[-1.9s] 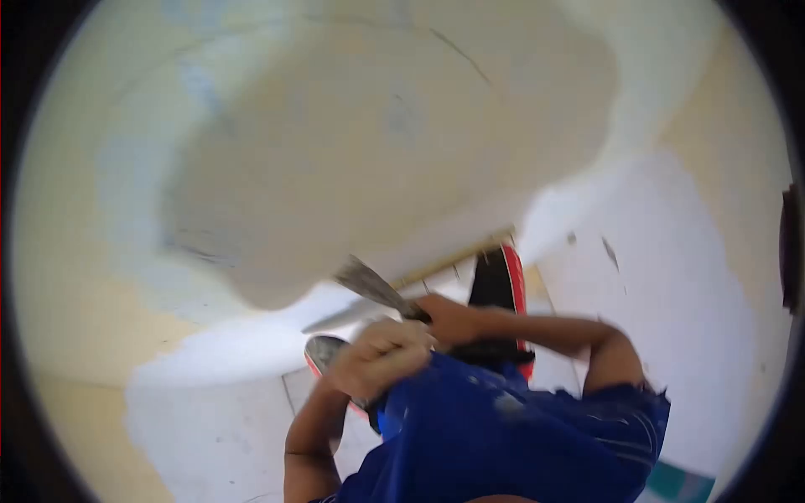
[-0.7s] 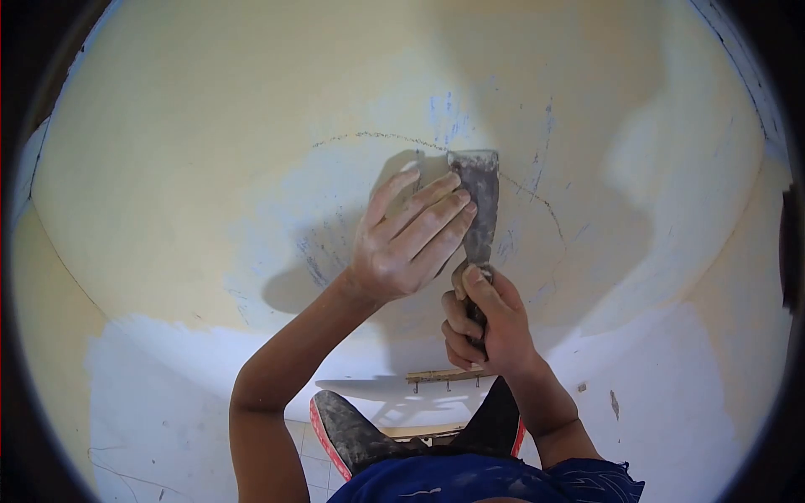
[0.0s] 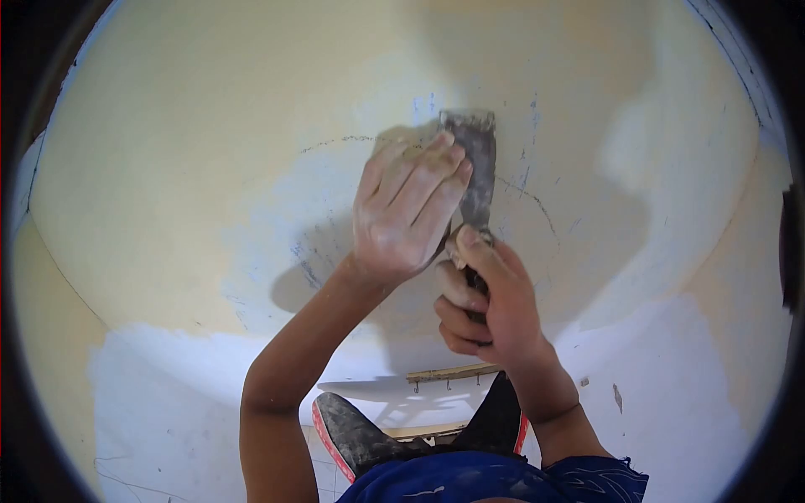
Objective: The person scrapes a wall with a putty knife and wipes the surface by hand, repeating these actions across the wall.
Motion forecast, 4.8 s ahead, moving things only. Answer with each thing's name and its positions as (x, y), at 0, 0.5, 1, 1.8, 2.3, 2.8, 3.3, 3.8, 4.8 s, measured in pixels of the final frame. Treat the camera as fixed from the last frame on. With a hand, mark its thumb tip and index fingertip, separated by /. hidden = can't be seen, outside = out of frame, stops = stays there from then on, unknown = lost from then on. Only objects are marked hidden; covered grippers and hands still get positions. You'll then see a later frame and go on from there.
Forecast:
metal putty knife with black handle: (475, 211) (490, 166) (503, 90) (516, 83) (531, 80) (538, 78) (545, 110) (561, 94) (579, 92)
left hand: (459, 182)/(459, 168) (472, 133)/(469, 120) (475, 82)/(476, 58) (486, 73)/(492, 48) (498, 73)/(502, 52) (508, 77)/(514, 50) (516, 88)/(526, 65) (533, 75)/(538, 55) (548, 79)/(557, 54)
right hand: (471, 214)/(457, 253) (490, 165)/(474, 207) (505, 100)/(494, 140) (516, 92)/(510, 126) (530, 92)/(524, 125) (541, 93)/(537, 125) (547, 113)/(544, 148) (561, 98)/(564, 131) (581, 97)/(585, 129)

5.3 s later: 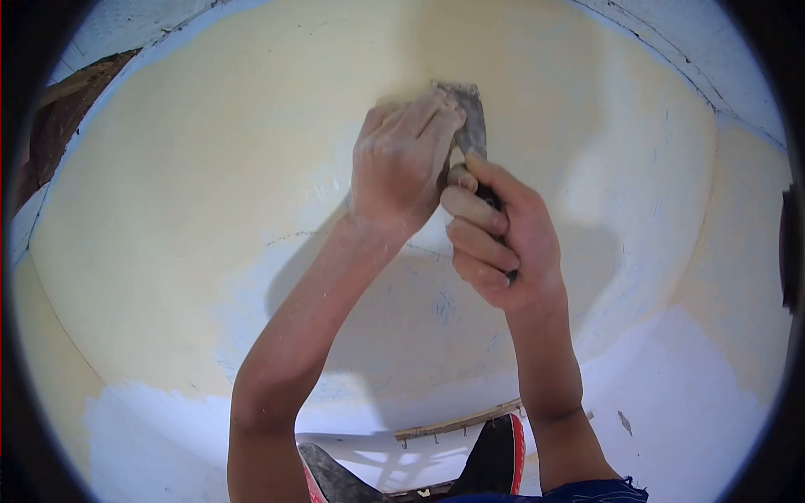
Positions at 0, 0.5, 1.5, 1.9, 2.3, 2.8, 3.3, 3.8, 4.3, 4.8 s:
metal putty knife with black handle: (473, 146) (476, 144) (483, 140) (489, 140) (491, 134) (494, 115) (492, 126) (483, 139) (499, 199) (582, 272)
left hand: (452, 150)/(454, 122) (461, 150)/(458, 123) (470, 138)/(469, 112) (473, 134)/(474, 111) (476, 132)/(475, 108) (476, 121)/(477, 99) (474, 129)/(473, 104) (470, 133)/(467, 109) (468, 211)/(471, 165) (490, 193)/(492, 124)
right hand: (475, 154)/(476, 185) (477, 155)/(474, 180) (484, 146)/(481, 170) (487, 143)/(493, 176) (487, 141)/(498, 175) (491, 127)/(504, 163) (488, 135)/(500, 171) (482, 144)/(489, 176) (518, 203)/(492, 231) (579, 303)/(585, 270)

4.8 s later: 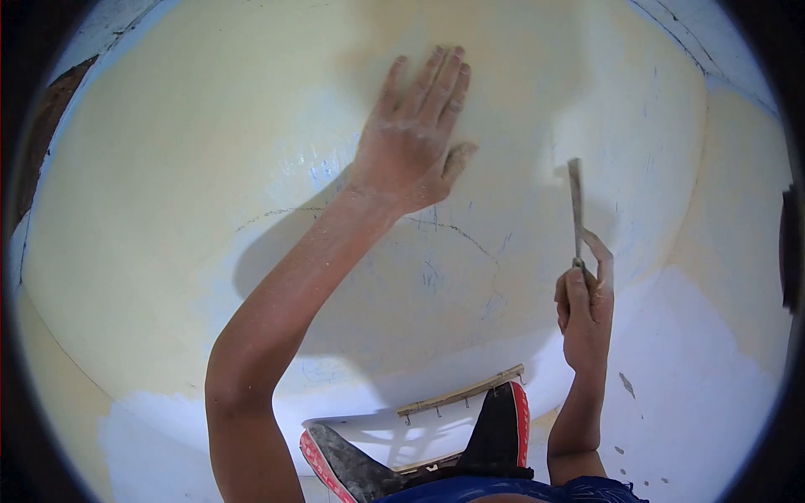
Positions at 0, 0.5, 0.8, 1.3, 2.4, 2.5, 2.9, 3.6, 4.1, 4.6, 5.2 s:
metal putty knife with black handle: (577, 233) (485, 159) (485, 118) (493, 115) (493, 108) (494, 102) (494, 99) (487, 111) (487, 81) (485, 80) (484, 88)
left hand: (469, 150)/(465, 75) (458, 162)/(475, 127) (464, 109)/(473, 91) (471, 110)/(478, 89) (466, 110)/(471, 91) (468, 104)/(473, 85) (464, 107)/(469, 84) (458, 114)/(465, 90) (457, 98)/(465, 66) (455, 103)/(461, 76) (452, 98)/(460, 71)
right hand: (577, 266)/(580, 230) (478, 218)/(482, 161) (471, 180)/(477, 130) (489, 188)/(486, 179) (492, 163)/(487, 145) (493, 153)/(485, 130) (492, 151)/(486, 128) (485, 171)/(483, 166) (483, 135)/(485, 139) (480, 128)/(487, 142) (484, 139)/(485, 147)

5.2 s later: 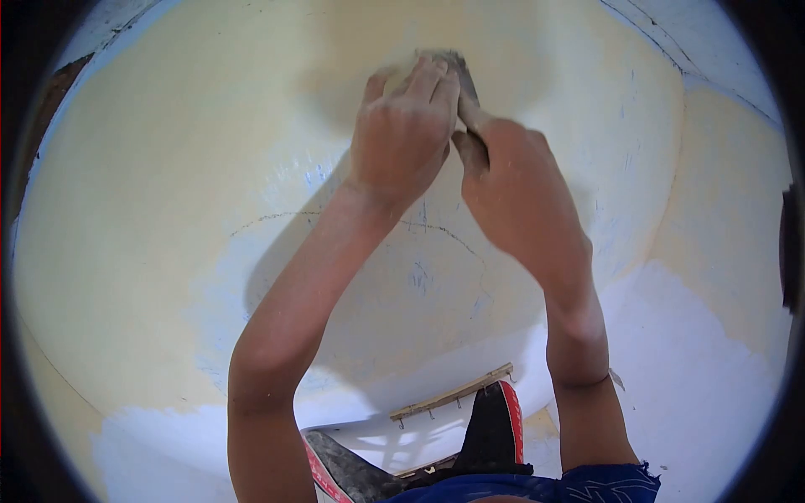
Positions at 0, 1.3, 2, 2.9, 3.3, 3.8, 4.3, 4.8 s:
metal putty knife with black handle: (470, 98) (458, 70) (463, 84) (533, 328) (560, 337) (555, 340) (545, 162) (517, 126)
left hand: (439, 107)/(448, 83) (431, 84)/(434, 69) (434, 87)/(441, 67) (455, 134)/(445, 56) (518, 262)/(548, 222) (450, 128)/(466, 64) (444, 183)/(475, 140) (493, 116)/(497, 107)
right hand: (472, 144)/(471, 152) (460, 125)/(464, 134) (463, 135)/(461, 139) (528, 349)/(538, 324) (555, 360)/(562, 338) (561, 359)/(560, 339) (548, 221)/(557, 175) (512, 186)/(512, 132)

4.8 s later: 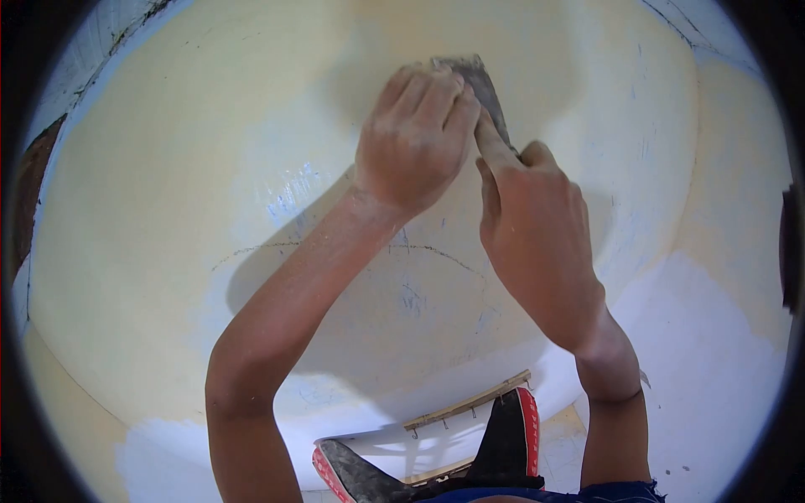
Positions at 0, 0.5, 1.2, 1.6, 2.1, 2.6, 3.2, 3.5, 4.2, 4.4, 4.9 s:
metal putty knife with black handle: (494, 121) (492, 115) (483, 97) (481, 98) (481, 95) (489, 103) (494, 91) (492, 118) (492, 99) (491, 100) (484, 76)
left hand: (464, 113)/(466, 101) (457, 112)/(458, 103) (447, 96)/(453, 82) (444, 98)/(450, 86) (447, 95)/(453, 83) (457, 105)/(462, 90) (465, 93)/(469, 87) (467, 113)/(470, 106) (460, 101)/(466, 87) (456, 99)/(462, 87) (454, 87)/(457, 74)
right hand: (494, 196)/(489, 128) (493, 168)/(487, 142) (483, 177)/(480, 128) (481, 176)/(479, 127) (481, 169)/(481, 124) (486, 154)/(488, 152) (493, 143)/(497, 151) (497, 165)/(499, 160) (491, 148)/(486, 126) (487, 149)/(484, 128) (485, 133)/(483, 115)

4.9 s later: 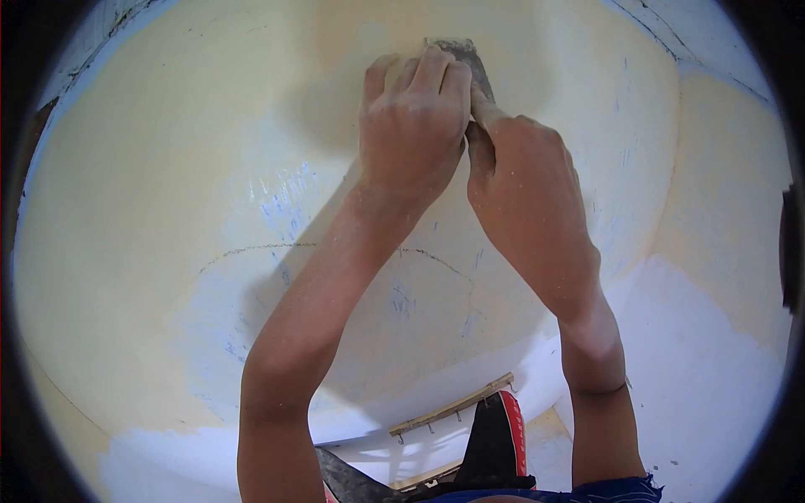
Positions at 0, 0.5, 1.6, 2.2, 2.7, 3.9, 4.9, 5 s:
metal putty knife with black handle: (483, 88) (484, 81) (510, 364) (563, 371) (526, 163) (483, 140) (481, 89) (482, 97)
left hand: (452, 97)/(457, 85) (450, 96)/(457, 85) (473, 153)/(481, 83) (445, 350)/(470, 319) (365, 238)/(384, 186) (377, 197)/(395, 136) unknown
right hand: (482, 142)/(479, 125) (480, 137)/(483, 140) (513, 385)/(515, 363) (560, 393)/(562, 365) (521, 204)/(511, 152) (483, 171)/(480, 126) (478, 123)/(477, 95) (480, 148)/(477, 116)

